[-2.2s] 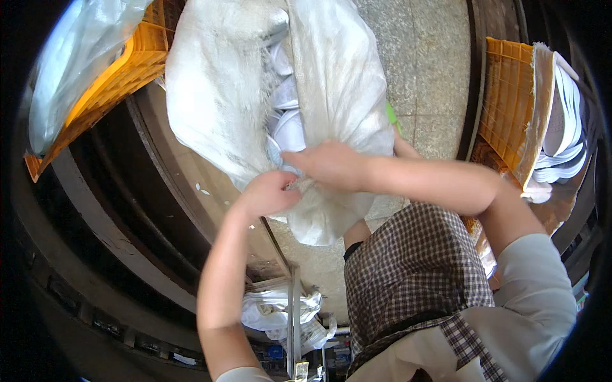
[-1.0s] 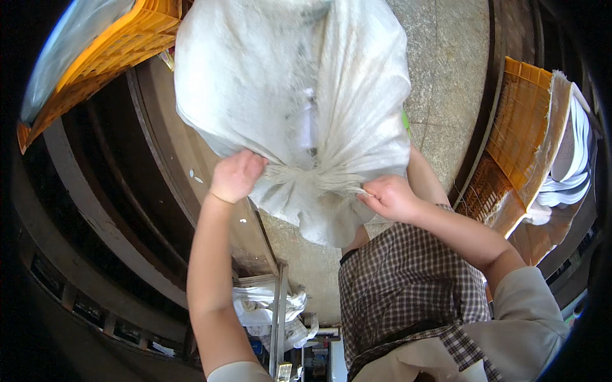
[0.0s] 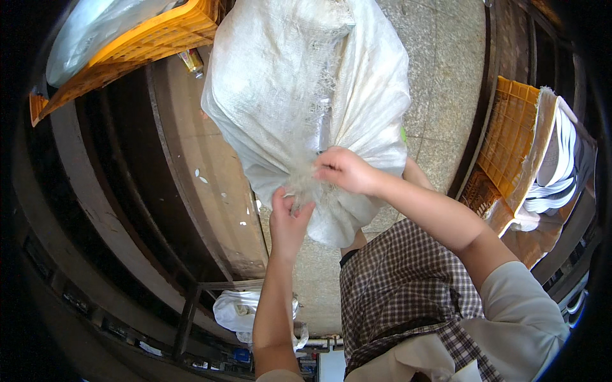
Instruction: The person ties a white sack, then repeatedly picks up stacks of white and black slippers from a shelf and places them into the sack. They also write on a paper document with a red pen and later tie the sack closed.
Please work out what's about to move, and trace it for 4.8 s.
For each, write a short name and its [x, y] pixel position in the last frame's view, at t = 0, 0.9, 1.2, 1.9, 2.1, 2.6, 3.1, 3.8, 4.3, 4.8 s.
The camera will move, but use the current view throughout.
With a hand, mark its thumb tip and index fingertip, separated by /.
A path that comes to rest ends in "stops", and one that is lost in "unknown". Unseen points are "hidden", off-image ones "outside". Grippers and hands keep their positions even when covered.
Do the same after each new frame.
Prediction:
white woven sack with knotted top: [308, 110] [311, 109] [312, 111] [312, 115] [311, 118] [309, 108] [308, 89] [316, 86] stops
left hand: [308, 201]/[300, 192] [322, 181]/[309, 165] [312, 181]/[316, 168] [309, 185]/[312, 173] [296, 188]/[288, 176] [315, 184]/[309, 192] [295, 191]/[297, 189] [263, 246]/[259, 238] [388, 235]/[374, 223] [441, 258]/[459, 228]
right hand: [318, 178]/[314, 170] [311, 161]/[312, 151] [316, 162]/[318, 144] [323, 187]/[315, 150] [320, 182]/[312, 150] [295, 167]/[304, 164] [297, 135]/[303, 134] [429, 266]/[427, 261] [464, 289]/[462, 282] [512, 306]/[520, 290]

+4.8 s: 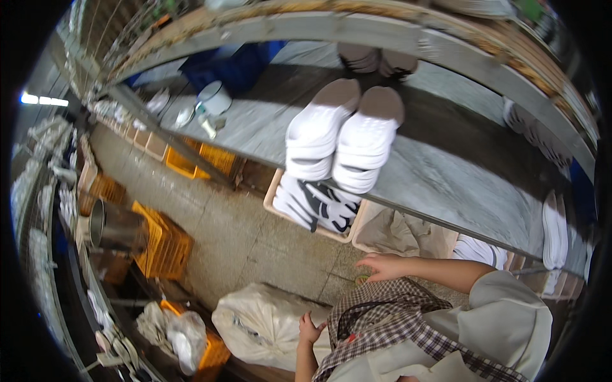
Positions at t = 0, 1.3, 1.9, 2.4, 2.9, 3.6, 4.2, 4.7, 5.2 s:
frayed woven sack of black-and-white soles: [316, 205] [316, 205] [316, 205] [312, 189] [305, 189] [274, 190] [295, 194] [302, 191] [304, 192]
left hand: [325, 323]/[309, 311] [266, 286]/[264, 283] [280, 261]/[277, 258] [277, 213]/[283, 213] [270, 211]/[274, 211] [263, 205]/[270, 210] [252, 206]/[257, 207] [270, 216]/[275, 218] [276, 222]/[276, 223]
right hand: [368, 280]/[361, 267] [345, 255]/[349, 252] [359, 261]/[360, 265] [366, 237]/[359, 234] [360, 241]/[358, 239] [340, 233]/[338, 235] [388, 165]/[385, 169] [363, 113]/[364, 113] [360, 125]/[372, 120]

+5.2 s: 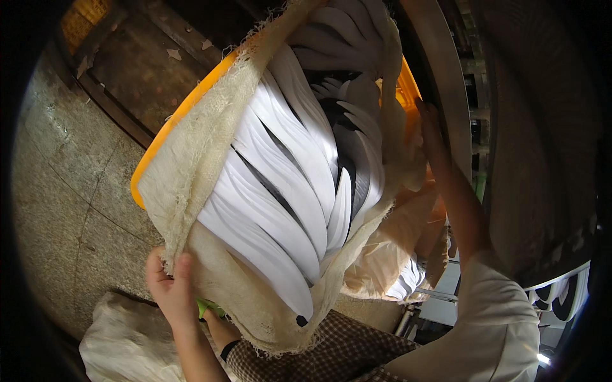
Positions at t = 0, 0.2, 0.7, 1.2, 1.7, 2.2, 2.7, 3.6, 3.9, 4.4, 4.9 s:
frayed woven sack of black-and-white soles: [287, 181] [279, 184] [303, 197] outside hidden hidden hidden outside outside outside outside
left hand: [183, 255]/[176, 252] [203, 269]/[177, 254] [230, 295]/[239, 297] [252, 375]/[262, 369] unknown
right hand: [415, 102]/[420, 103] [384, 101]/[392, 95] [416, 117]/[414, 115] [446, 289]/[449, 285] [529, 308]/[523, 315] [527, 336]/[523, 338] [508, 327]/[505, 326] outside outside outside outside

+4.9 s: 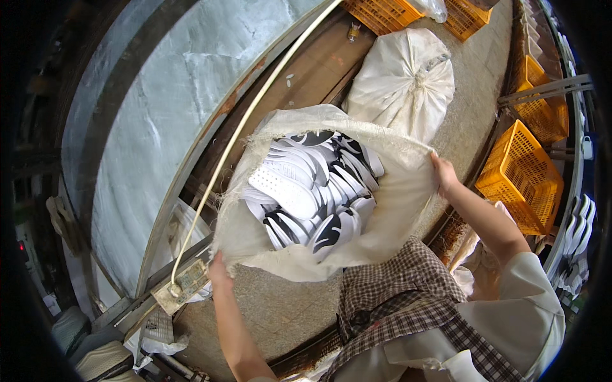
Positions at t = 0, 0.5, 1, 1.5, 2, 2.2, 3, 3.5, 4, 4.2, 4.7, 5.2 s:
frayed woven sack of black-and-white soles: [320, 196] [371, 189] hidden hidden hidden hidden hidden hidden hidden hidden hidden hidden
stack of white and black slipper soles: [573, 272] [573, 272] [573, 272] [573, 272] [573, 272] [573, 272] [547, 309] [555, 307] [547, 284] [553, 268] [552, 202] [546, 171]
left hand: [222, 250]/[227, 249] [255, 253]/[248, 249] [340, 211]/[329, 202] [476, 187]/[474, 176] [481, 160]/[480, 153] [487, 148]/[485, 143] [542, 252]/[542, 250] [550, 304]/[554, 299] [556, 277]/[554, 272] [562, 253]/[558, 249] [554, 173]/[547, 183] [541, 141]/[535, 152]
right hand: [431, 152]/[422, 162] [392, 162]/[394, 160] [450, 191]/[451, 176] [564, 246]/[566, 245] [556, 273]/[552, 275] [550, 288]/[543, 287] [525, 321]/[519, 320] [523, 318]/[521, 307] [518, 305]/[516, 287] [534, 295]/[525, 283] [565, 231]/[551, 215] [565, 194]/[549, 184]

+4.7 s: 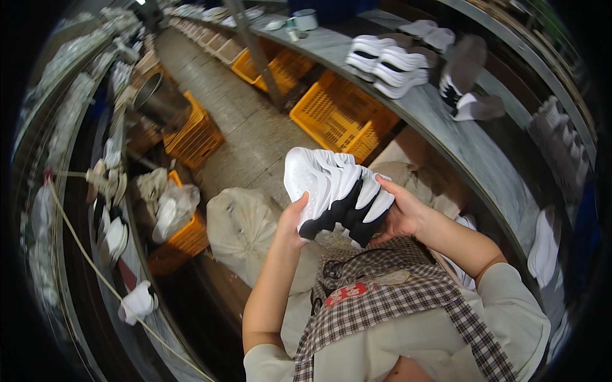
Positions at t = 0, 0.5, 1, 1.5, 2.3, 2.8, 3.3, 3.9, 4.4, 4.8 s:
stack of white and black slipper soles: [339, 196] [296, 211] [233, 223] [221, 263] [290, 332] [300, 377] [322, 351] [340, 381] [315, 341] [317, 351]
left hand: [306, 191]/[322, 189] [273, 214]/[289, 209] [228, 254]/[230, 239] [218, 304]/[213, 286] [271, 347]/[267, 328] [296, 369]/[292, 352] [335, 350]/[334, 336] [341, 381]/[342, 373] [327, 354]/[331, 348] [334, 366]/[333, 368]
right hand: [377, 175]/[356, 196] [328, 179]/[318, 205] [285, 215]/[278, 191] [289, 248]/[253, 211] [276, 276]/[262, 284] [291, 328]/[279, 332] [317, 314]/[308, 316] [334, 360]/[329, 359] [309, 322]/[307, 318] [317, 334]/[311, 331]

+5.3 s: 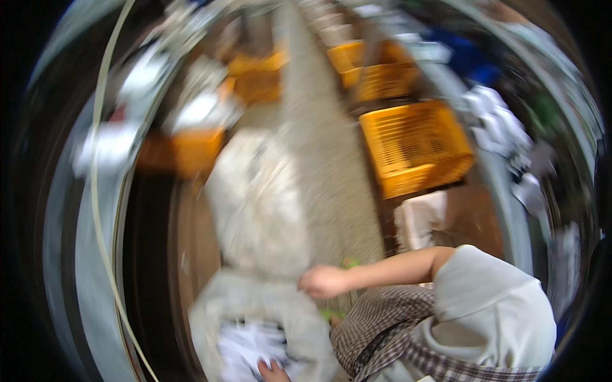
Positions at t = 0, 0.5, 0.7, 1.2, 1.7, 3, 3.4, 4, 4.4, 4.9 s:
stack of white and black slipper soles: [531, 160] [531, 160] [531, 160] [531, 160] [513, 179] [515, 189] [450, 192] [360, 260] [333, 288] [290, 310]
left hand: [273, 360]/[261, 358] [339, 251]/[331, 241] [423, 210]/[420, 198] [526, 165]/[524, 146] [521, 159]/[521, 154] [499, 165]/[491, 178] [401, 181]/[411, 183] [312, 270]/[326, 242] [302, 323]/[309, 307] [279, 356]/[274, 328]
right hand: [312, 295]/[302, 291] [530, 183]/[528, 182] [514, 200]/[502, 205] [524, 203]/[521, 202] [520, 192]/[514, 190] [543, 207]/[524, 205] [501, 171]/[473, 177] [376, 199]/[358, 218] [330, 235]/[327, 253] [367, 268]/[316, 235]

